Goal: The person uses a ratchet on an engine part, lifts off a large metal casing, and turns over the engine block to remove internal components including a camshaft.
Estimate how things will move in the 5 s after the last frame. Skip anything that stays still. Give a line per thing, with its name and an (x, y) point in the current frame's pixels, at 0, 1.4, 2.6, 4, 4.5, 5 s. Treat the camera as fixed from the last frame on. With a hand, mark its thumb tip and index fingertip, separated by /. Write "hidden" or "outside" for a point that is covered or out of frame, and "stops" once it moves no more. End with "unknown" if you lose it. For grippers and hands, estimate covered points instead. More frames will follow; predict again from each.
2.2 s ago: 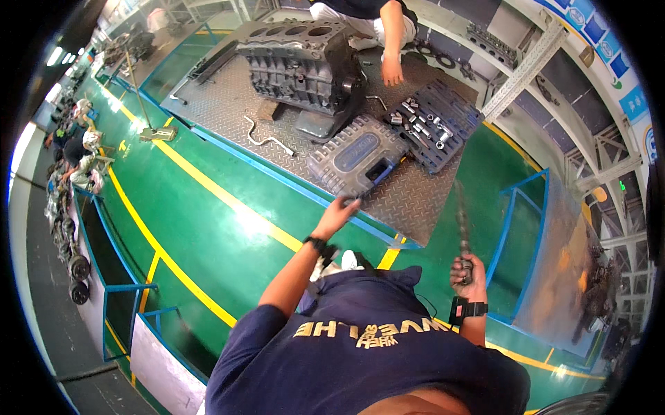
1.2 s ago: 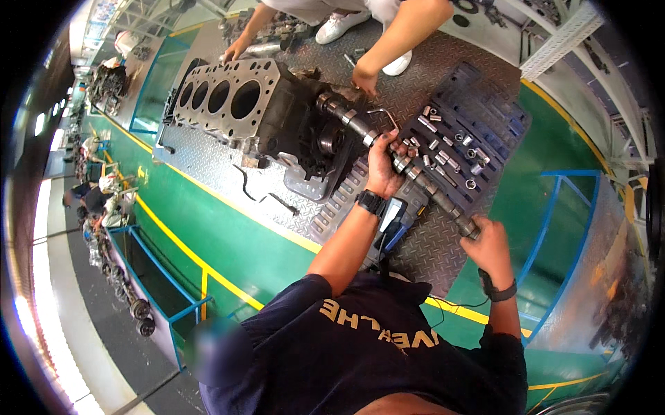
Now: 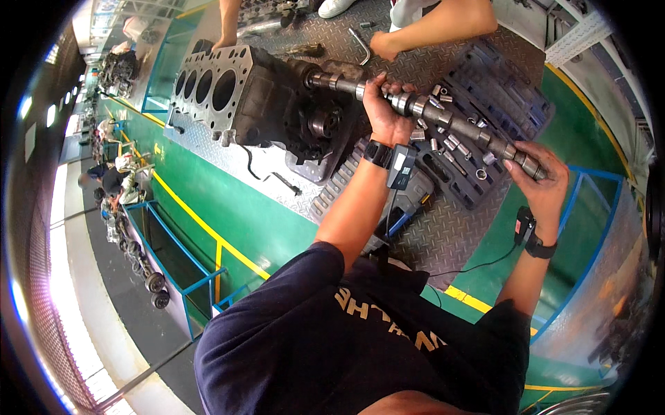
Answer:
steel camshaft: (428, 112) (419, 112) (400, 97) (362, 85) stops
left hand: (380, 76)/(380, 88) (372, 73)/(376, 82) (369, 73)/(373, 72) (356, 117)/(378, 114) (360, 113)/(381, 112) (351, 76)/(364, 79)
right hand: (510, 165)/(519, 146) (493, 157)/(501, 141) (480, 120)/(478, 134) (401, 104)/(405, 93) (396, 98)/(404, 88) (395, 105)/(402, 94)

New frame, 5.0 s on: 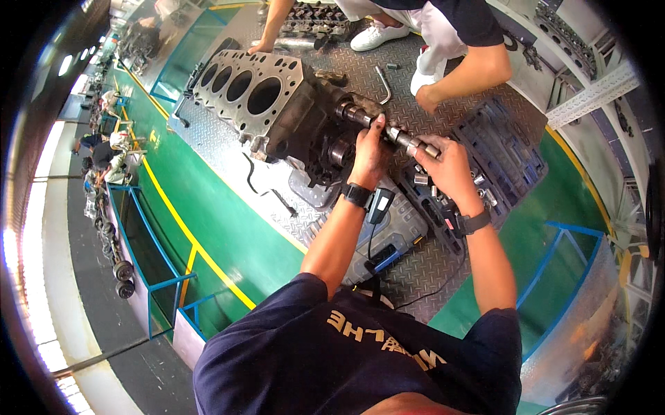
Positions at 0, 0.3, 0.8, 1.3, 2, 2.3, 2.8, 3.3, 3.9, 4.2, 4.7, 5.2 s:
left hand: (380, 116)/(390, 121) (382, 117)/(391, 124) (387, 115)/(393, 124) (384, 118)/(387, 123) (377, 114)/(380, 116) (331, 139)/(343, 141) (199, 219)/(219, 220) (225, 215)/(237, 215) (385, 123)/(397, 120) (385, 118)/(395, 118) (389, 120)/(389, 126) (378, 124)/(392, 125)
right hand: (415, 151)/(422, 142) (417, 152)/(421, 144) (423, 149)/(422, 149) (421, 153)/(422, 149) (414, 161)/(424, 139) (392, 141)/(406, 126) (431, 113)/(411, 108) (423, 107)/(408, 103) (415, 127)/(412, 115) (416, 125)/(407, 117) (398, 149)/(411, 127) (401, 132)/(401, 138)

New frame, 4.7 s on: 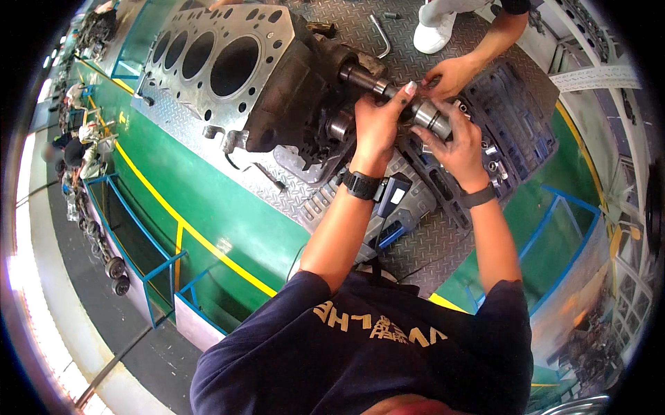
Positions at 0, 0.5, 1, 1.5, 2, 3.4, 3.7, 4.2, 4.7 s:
steel camshaft: (397, 95) (396, 95) (375, 83) (369, 77) (358, 73) (353, 68) (357, 74) hidden hidden
left hand: (406, 87)/(405, 94) (393, 93)/(408, 92) (238, 189)/(259, 167) (195, 90)/(199, 60) (193, 92)/(202, 58) (195, 89)/(214, 64) (195, 88)/(216, 64) (199, 88)/(213, 64) (211, 80)/(222, 64)
right hand: (420, 126)/(436, 100) (421, 104)/(418, 110) (395, 85)/(395, 94) (377, 60)/(385, 71) (372, 45)/(365, 39) (361, 70)/(366, 73) (371, 64)/(348, 80) (360, 85)/(374, 77) (368, 69)/(366, 73)

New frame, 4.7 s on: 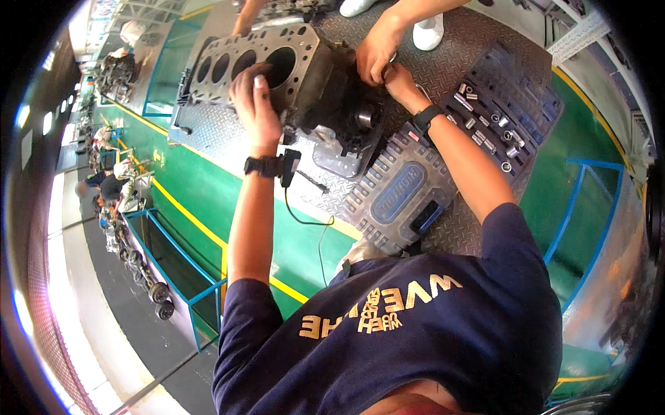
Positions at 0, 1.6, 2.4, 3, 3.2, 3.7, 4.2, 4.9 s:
left hand: (260, 80)/(265, 70) (244, 285)/(243, 286) (196, 162)/(199, 164) (214, 138)/(215, 139) (210, 134)/(213, 135) (213, 149)/(215, 147) (214, 158)/(215, 156) (216, 158)/(218, 157)
right hand: (378, 67)/(378, 72) (297, 202)/(308, 200) (306, 190)/(308, 193) (301, 199)/(303, 200) (301, 196)/(304, 195) (311, 181)/(319, 184) (304, 170)/(309, 175) (305, 171)/(312, 176)

